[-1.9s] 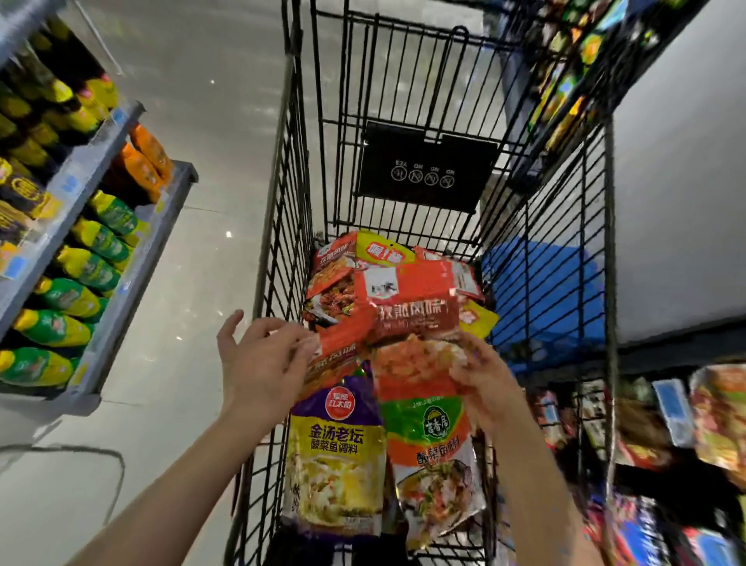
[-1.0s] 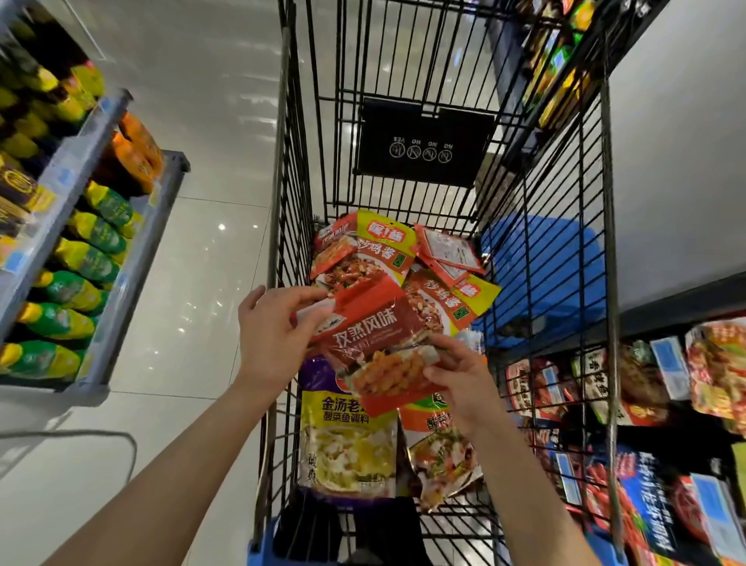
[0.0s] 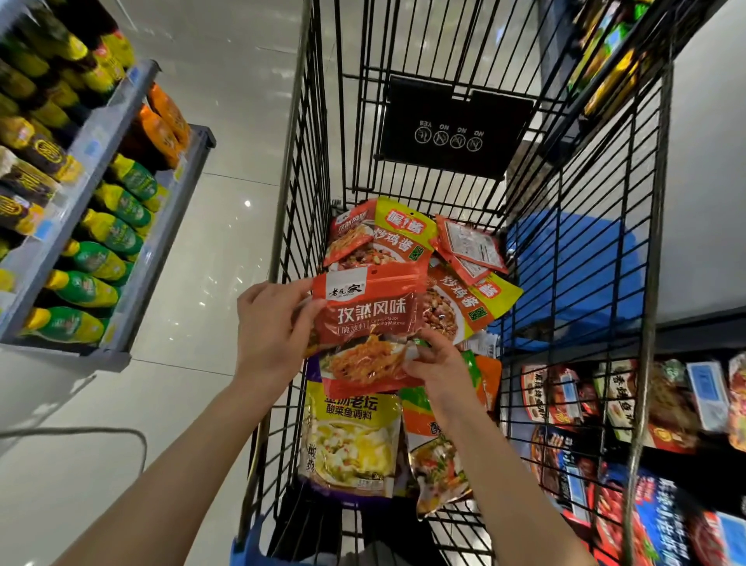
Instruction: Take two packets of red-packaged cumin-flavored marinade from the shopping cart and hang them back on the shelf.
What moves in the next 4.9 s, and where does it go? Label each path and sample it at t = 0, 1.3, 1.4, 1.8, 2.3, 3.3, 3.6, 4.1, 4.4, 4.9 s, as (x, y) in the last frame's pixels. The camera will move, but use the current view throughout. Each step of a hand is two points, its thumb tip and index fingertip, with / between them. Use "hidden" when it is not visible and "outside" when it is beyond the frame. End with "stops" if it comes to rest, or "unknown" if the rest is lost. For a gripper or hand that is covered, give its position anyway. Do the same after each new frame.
red cumin marinade packet: (351, 231) (476, 220) (500, 247) (369, 310) (358, 293) (354, 295) (357, 313) (392, 414) (401, 418) (420, 384)
red cumin marinade packet: (471, 249) (471, 249) (471, 249) (471, 249) (471, 249) (490, 239) (486, 360) (438, 429) (441, 435) (441, 423)
left hand: (320, 293)/(322, 281) (310, 299)/(315, 284) (311, 300)/(312, 278) (321, 294)/(324, 267) (316, 301)/(315, 296) (320, 298)/(308, 298) (323, 309)/(322, 303) (390, 401)/(403, 388) (385, 394)/(397, 376) (383, 374)/(405, 362)
right hand: (402, 366)/(404, 333) (490, 274)/(516, 231) (515, 309)/(542, 265) (405, 348)/(402, 309) (440, 293)/(456, 276) (515, 252)/(519, 263) (516, 341)/(517, 338) (478, 421)/(486, 426) (465, 425)/(475, 420) (457, 401)/(461, 401)

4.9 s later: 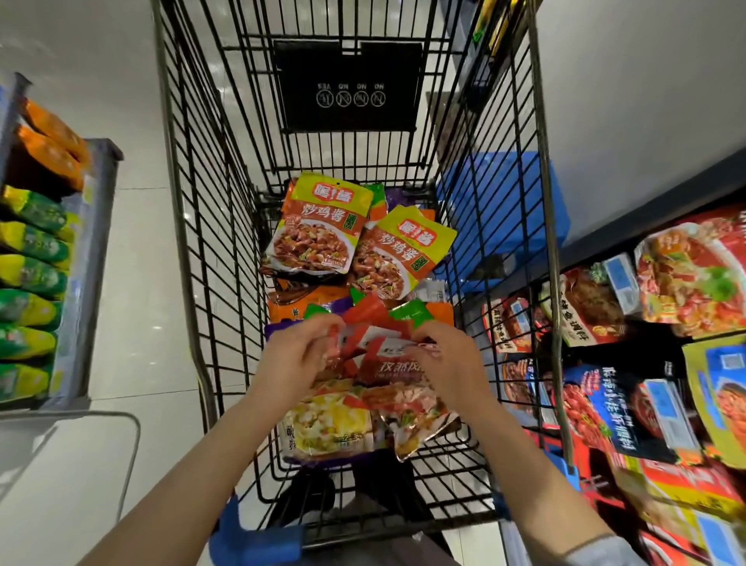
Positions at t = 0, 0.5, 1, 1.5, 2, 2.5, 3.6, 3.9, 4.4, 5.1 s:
red cumin marinade packet: (356, 333) (359, 326) (363, 326) (354, 316) (352, 318) (358, 310) (329, 351) (329, 351) (352, 327) hidden
red cumin marinade packet: (394, 368) (385, 367) (380, 368) (380, 355) (386, 354) (378, 356) (400, 350) (399, 355) (492, 371) hidden
left hand: (326, 336)/(344, 319) (363, 353)/(366, 321) (358, 344)/(350, 331) (350, 339)/(344, 319) (347, 338)/(343, 323) (332, 329)/(341, 316) (315, 364)/(328, 311) (301, 343)/(312, 313) (324, 304)/(312, 273) unknown
right hand: (403, 343)/(407, 342) (381, 342)/(406, 338) (406, 326)/(405, 323) (403, 318)/(403, 315) (414, 311)/(408, 314) (425, 327)/(419, 328) (427, 320)/(420, 311) (431, 328)/(424, 321) (615, 345)/(595, 326) unknown

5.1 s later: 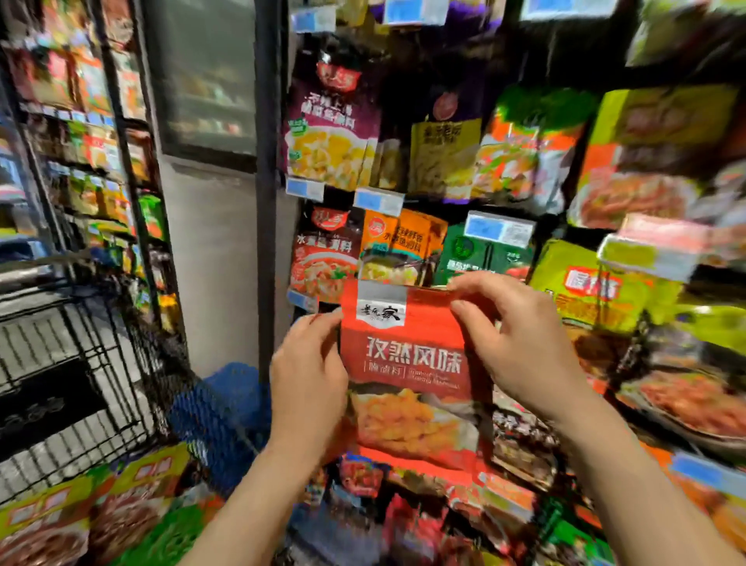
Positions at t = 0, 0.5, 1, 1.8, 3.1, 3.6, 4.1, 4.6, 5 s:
red cumin marinade packet: (340, 432) outside outside outside outside outside outside outside outside
red cumin marinade packet: (410, 379) outside outside outside outside outside outside outside outside
left hand: (331, 341)/(350, 308) (737, 355)/outside outside outside outside outside outside outside outside
right hand: (453, 301)/(440, 293) outside outside outside outside outside outside outside outside

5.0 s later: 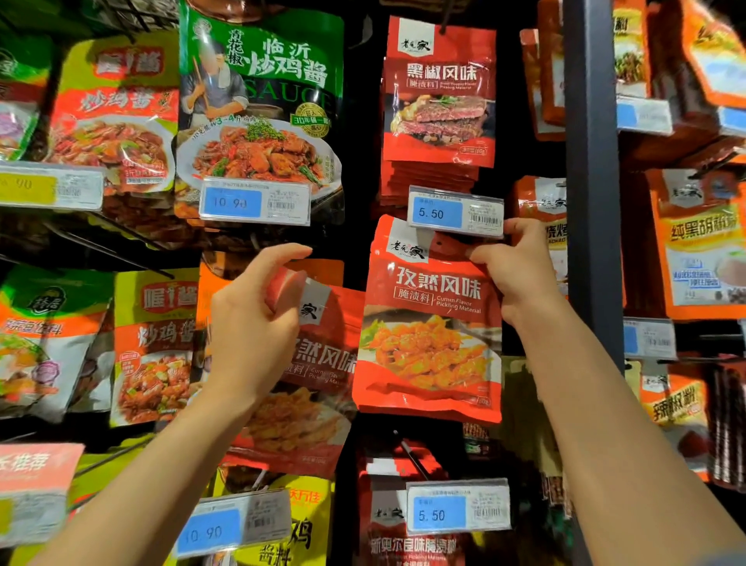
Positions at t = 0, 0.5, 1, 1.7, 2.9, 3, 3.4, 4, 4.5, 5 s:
red cumin marinade packet: hidden hidden hidden hidden (301, 332) (271, 323) (259, 354) (306, 368) (314, 365) (320, 362)
red cumin marinade packet: (297, 376) (341, 382) (329, 388) (331, 406) (465, 388) (450, 376) (441, 349) (440, 334) (439, 323) (444, 335)
red cumin marinade packet: (431, 321) (448, 322) (429, 336) (437, 348) (418, 253) (418, 253) hidden hidden hidden hidden
left hand: (303, 274)/(314, 250) (364, 271)/(403, 227) (354, 275)/(392, 242) (354, 299)/(385, 266) (226, 220)/(239, 191) (198, 207)/(214, 177) (219, 227)/(244, 213) (283, 259)/(308, 246) (277, 268)/(302, 248) (282, 263)/(311, 243)
right hand: (467, 241)/(495, 222) (468, 229)/(499, 206) (466, 245)/(499, 218) (466, 264)/(502, 231) (494, 266)/(511, 244) (478, 255)/(499, 235) (477, 251)/(501, 235) (482, 241)/(512, 233) (473, 236)/(507, 226) (467, 244)/(499, 225)

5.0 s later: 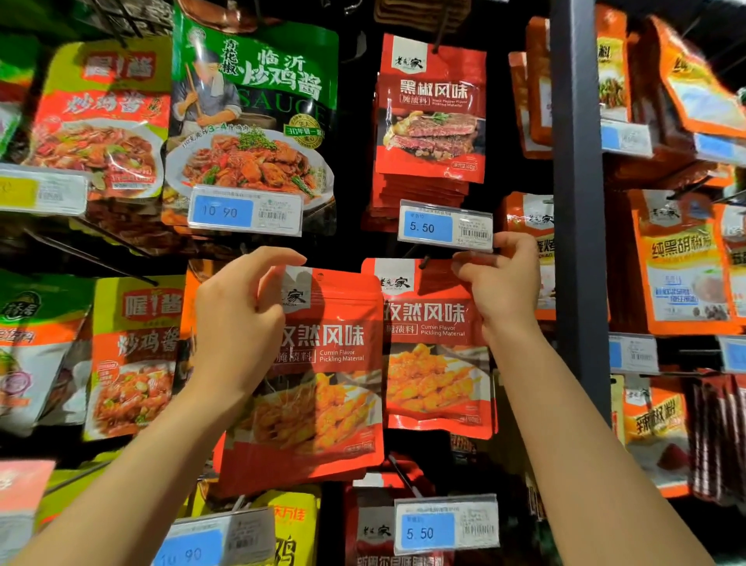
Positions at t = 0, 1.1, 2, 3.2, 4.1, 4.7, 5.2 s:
red cumin marinade packet: hidden hidden hidden hidden hidden (448, 466) (479, 515)
red cumin marinade packet: (309, 376) (408, 387) (437, 362) (432, 346) (428, 346) (425, 349) (421, 352)
left hand: (272, 273)/(302, 255) (337, 268)/(360, 245) (445, 373)/(378, 292) (429, 346)/(396, 291) (427, 346)/(362, 276) (413, 364)/(362, 313) (403, 412)/(360, 356)
right hand: (457, 258)/(489, 239) (453, 280)/(446, 276) (495, 275)/(501, 264) (472, 266)/(493, 252) (468, 263)/(475, 258) (496, 324)/(496, 307) (549, 392)/(547, 393)

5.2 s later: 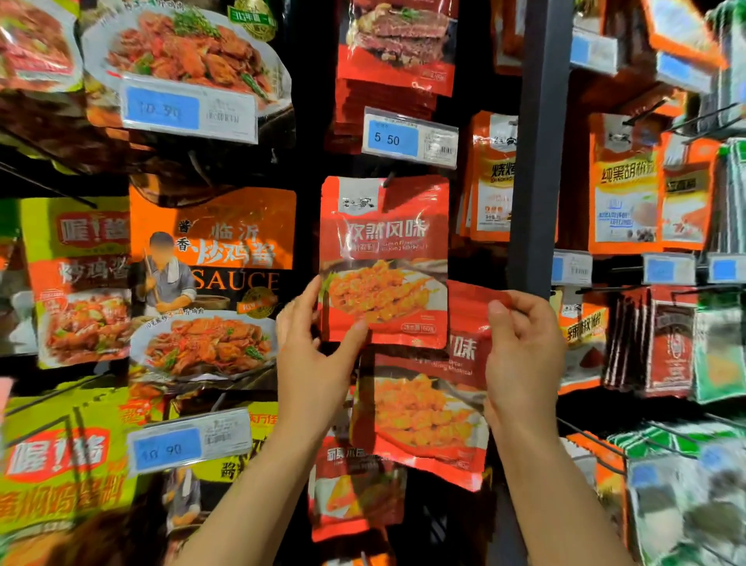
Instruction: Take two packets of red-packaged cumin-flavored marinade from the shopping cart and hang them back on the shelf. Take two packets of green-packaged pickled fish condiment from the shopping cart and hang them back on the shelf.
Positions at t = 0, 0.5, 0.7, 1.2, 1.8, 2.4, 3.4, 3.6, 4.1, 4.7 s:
red cumin marinade packet: (431, 391) (569, 435) (554, 398) (399, 257) (391, 258) (392, 254) (201, 298) hidden hidden hidden
left hand: (367, 320)/(326, 270) (452, 299)/(452, 277) (434, 262)/(467, 278) (347, 202)/(343, 169) (346, 191)/(337, 158) (363, 274)/(343, 211) outside unknown
right hand: (498, 298)/(496, 298) (633, 313)/(642, 307) (615, 276)/(621, 267) (451, 170)/(453, 173) (441, 179)/(453, 174) (381, 276)/(397, 224) outside unknown

